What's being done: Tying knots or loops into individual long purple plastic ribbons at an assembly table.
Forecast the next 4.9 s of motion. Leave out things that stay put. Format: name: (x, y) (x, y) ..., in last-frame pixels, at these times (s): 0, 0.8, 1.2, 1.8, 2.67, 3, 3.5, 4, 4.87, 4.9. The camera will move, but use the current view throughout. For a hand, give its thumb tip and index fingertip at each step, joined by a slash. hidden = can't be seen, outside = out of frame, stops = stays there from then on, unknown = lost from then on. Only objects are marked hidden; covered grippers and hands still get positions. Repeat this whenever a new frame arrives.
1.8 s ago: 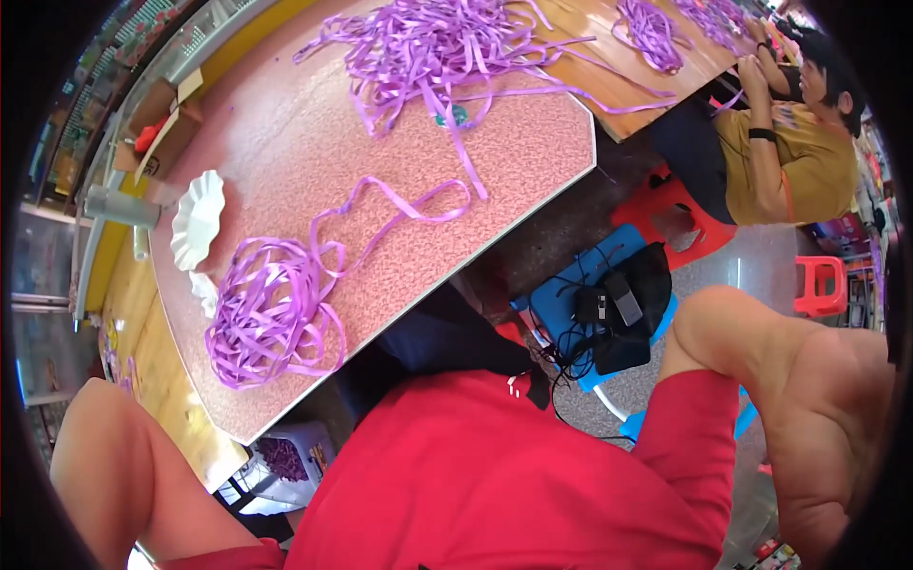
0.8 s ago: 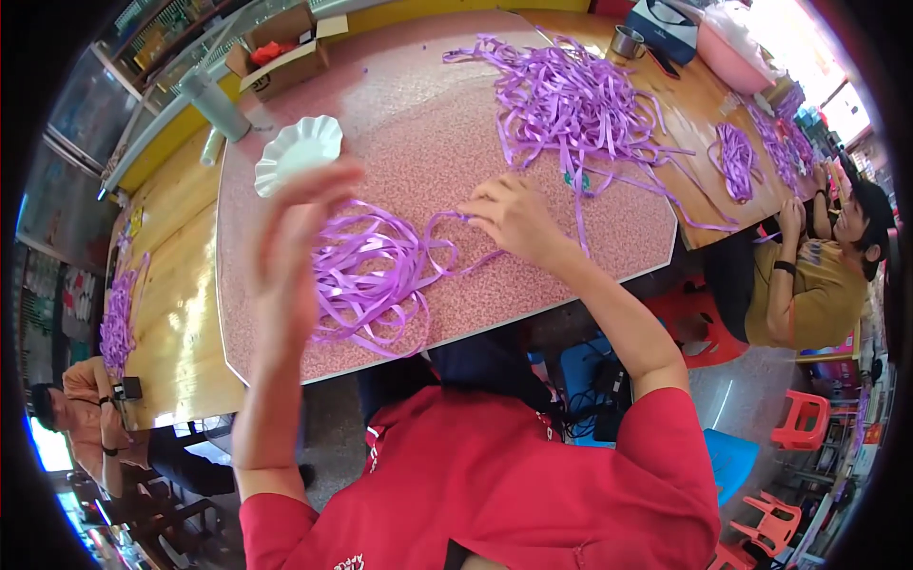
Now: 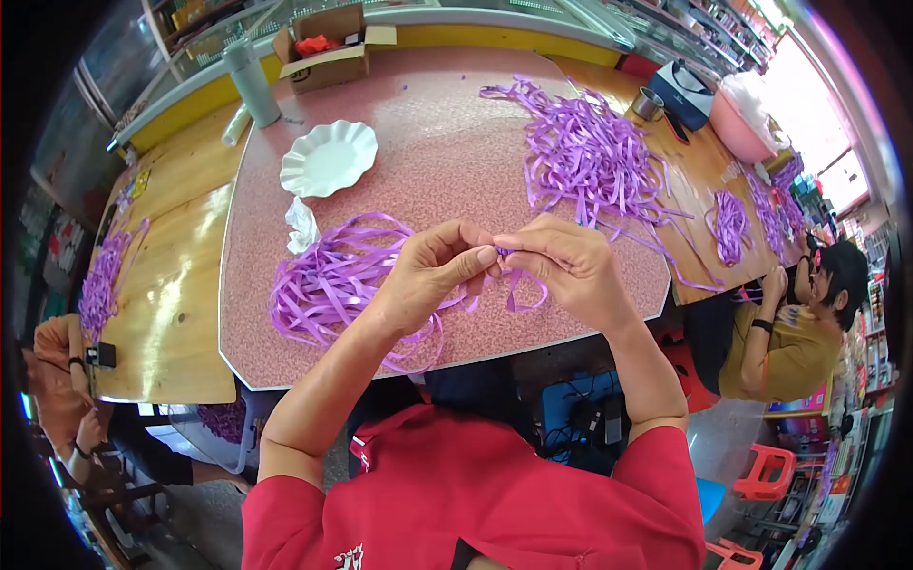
left hand: (487, 250)/(497, 248) (476, 260)/(485, 258) (479, 263)/(495, 272) (471, 264)/(487, 264) (472, 268)/(481, 266) (474, 276)/(482, 272) (479, 274)/(486, 271) (486, 287)/(492, 287) (483, 281)/(487, 288) (483, 280)/(487, 287)
right hand: (514, 262)/(505, 241) (520, 261)/(511, 253) (518, 257)/(507, 252) (527, 257)/(518, 233) (510, 278)/(499, 257) (501, 283)/(491, 258) (507, 282)/(503, 271) (509, 292)/(504, 277) (515, 289)/(512, 276) (516, 288)/(512, 276)

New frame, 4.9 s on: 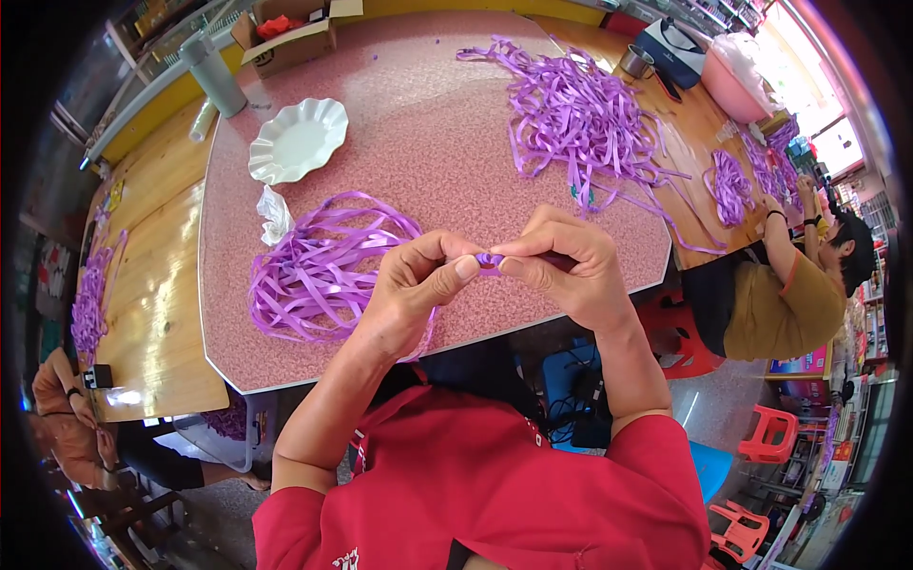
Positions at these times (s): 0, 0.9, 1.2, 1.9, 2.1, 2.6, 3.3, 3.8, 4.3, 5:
long purple ribbon: (489, 262) (489, 266) (490, 279) (497, 298) (486, 283) (477, 258) (487, 265) (476, 268) (467, 262) (457, 258)
left hand: (468, 260)/(473, 267) (481, 273)/(485, 271) (481, 284)/(482, 281) (486, 306)/(468, 312) (484, 290)/(473, 299) (466, 242)/(471, 251) (476, 262)/(481, 261) (461, 248)/(481, 266) (466, 249)/(459, 258) (448, 257)/(450, 255)
right hand: (506, 266)/(500, 253) (504, 273)/(499, 258) (502, 286)/(498, 268) (513, 307)/(505, 292) (498, 292)/(495, 275) (479, 252)/(487, 237) (487, 270)/(494, 256) (482, 275)/(486, 261) (483, 270)/(477, 260) (465, 268)/(460, 244)

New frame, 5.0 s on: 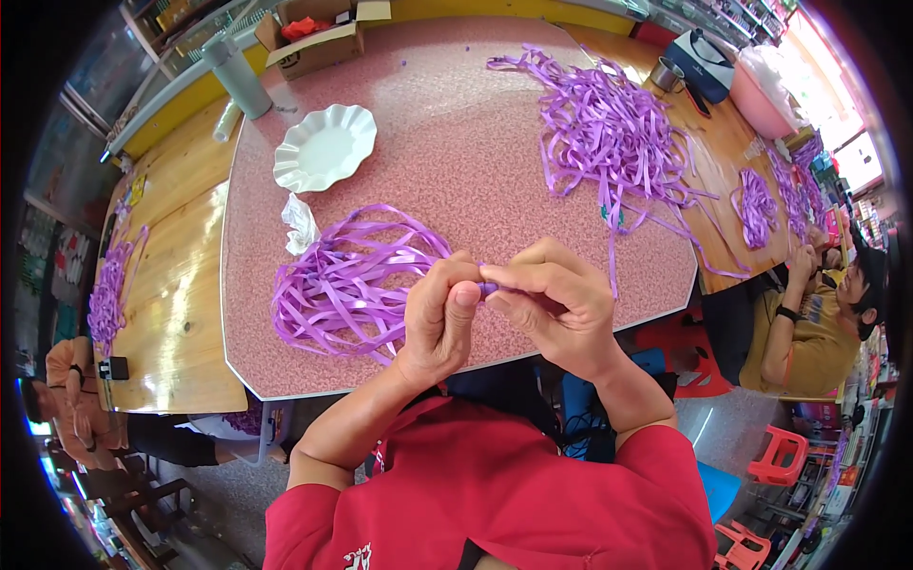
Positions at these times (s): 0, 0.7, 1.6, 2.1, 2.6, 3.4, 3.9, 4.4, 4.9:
long purple ribbon: (488, 288) (486, 292) (455, 293) (454, 308) (459, 299) (463, 289) (467, 291) (460, 296) (454, 303)
left hand: (479, 288)/(480, 283) (488, 295)/(479, 282) (425, 284)/(458, 282) (444, 308)/(442, 306) (449, 280)/(464, 289) (458, 298)/(457, 288) (456, 297)/(458, 293) (452, 303)/(449, 297) (448, 312)/(446, 308)
right hand: (495, 298)/(492, 275) (492, 306)/(495, 279) (472, 299)/(468, 282) (463, 317)/(461, 298) (462, 301)/(463, 286) (478, 297)/(474, 282) (487, 298)/(480, 281) (478, 302)/(470, 285) (470, 309)/(461, 293)

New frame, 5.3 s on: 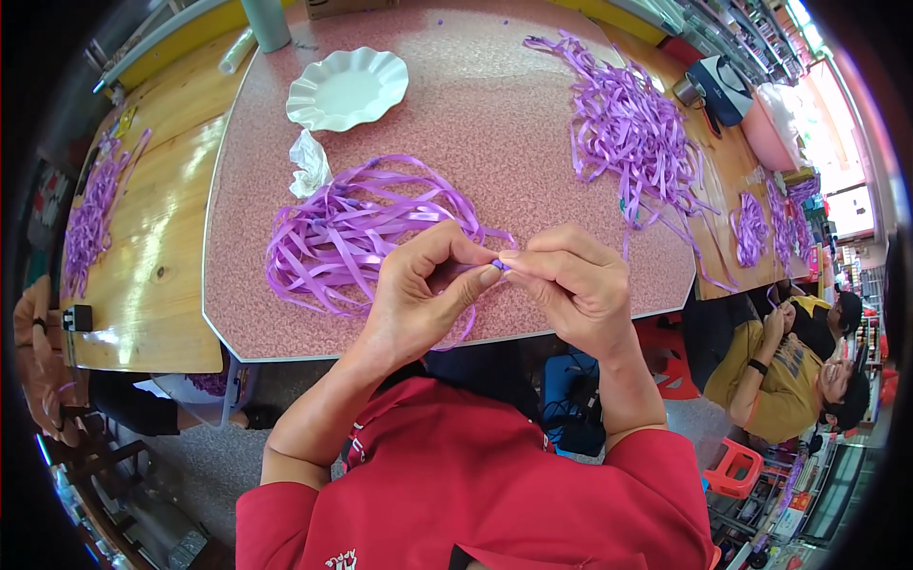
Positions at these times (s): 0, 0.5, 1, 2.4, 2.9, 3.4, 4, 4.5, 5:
long purple ribbon: (498, 265) (477, 259) (498, 278) (541, 243) hidden hidden hidden hidden hidden
long purple ribbon: (626, 239) (626, 239) (626, 239) (626, 239) (628, 237) (659, 135) (567, 176) (556, 185) (606, 205)
left hand: (493, 276)/(488, 271) (469, 244)/(468, 250) (497, 255)/(491, 260) (415, 217)/(417, 198) (388, 216)/(382, 166) (422, 236)/(431, 200) (303, 103)/(321, 85) (483, 151)/(488, 150) (466, 194)/(461, 194)
right hand: (514, 273)/(508, 257) (490, 243)/(488, 229) (502, 264)/(509, 247) (552, 240)/(544, 232) (640, 223)/(636, 214) (667, 127)/(660, 130) (533, 116)/(534, 120) (523, 151)/(526, 150) (486, 208)/(481, 195)

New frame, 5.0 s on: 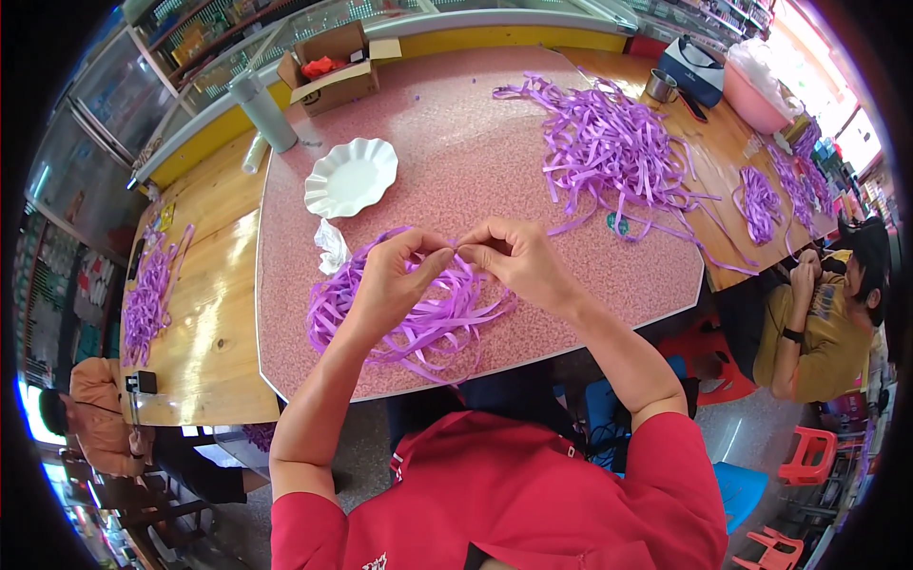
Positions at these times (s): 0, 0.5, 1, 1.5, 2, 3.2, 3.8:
long purple ribbon: (559, 229) (554, 233) (556, 236) (549, 244) (548, 258) (548, 265) (541, 255)
left hand: (446, 251)/(446, 251) (442, 253)/(442, 271) (453, 273)/(451, 275) (454, 273)/(457, 288) (446, 294)/(452, 304) (442, 309)/(438, 304) (449, 299)/(445, 298)
right hand: (467, 259)/(462, 249) (467, 261)/(467, 256) (471, 275)/(471, 266) (467, 287)/(467, 276) (460, 305)/(459, 295) (464, 306)/(463, 304) (468, 290)/(461, 288)

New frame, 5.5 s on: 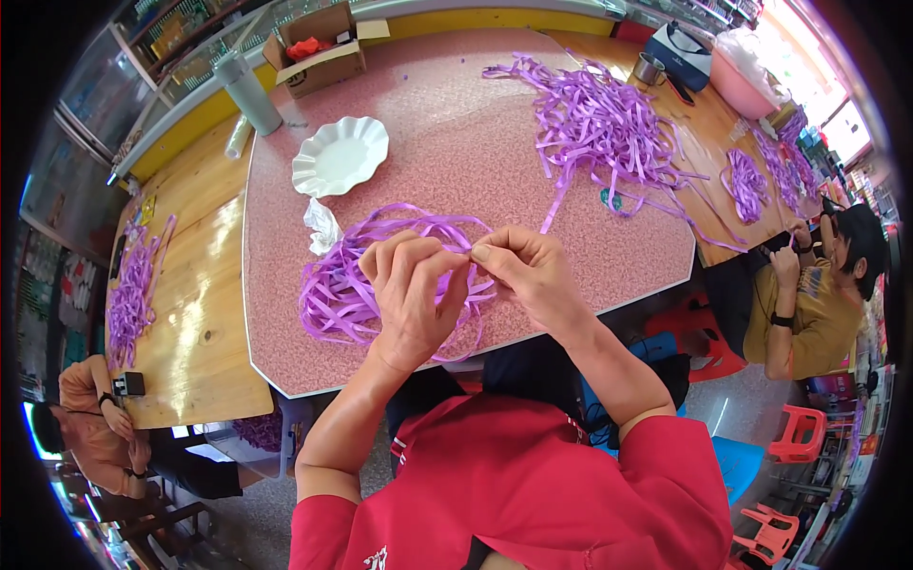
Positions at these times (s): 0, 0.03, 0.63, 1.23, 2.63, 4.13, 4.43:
long purple ribbon: (551, 215) (550, 215) (560, 216) (560, 216) (566, 227) (542, 212) (585, 221)
left hand: (458, 265)/(459, 252) (458, 264)/(459, 252) (463, 271)/(452, 264) (468, 285)/(462, 258) (466, 284)/(466, 275) (387, 235)/(385, 236) (486, 249)/(485, 245)
right hand: (481, 249)/(473, 256) (480, 250)/(473, 256) (483, 270)/(478, 259) (484, 273)/(480, 270) (509, 281)/(514, 280) (687, 178)/(687, 174) (494, 254)/(481, 204)

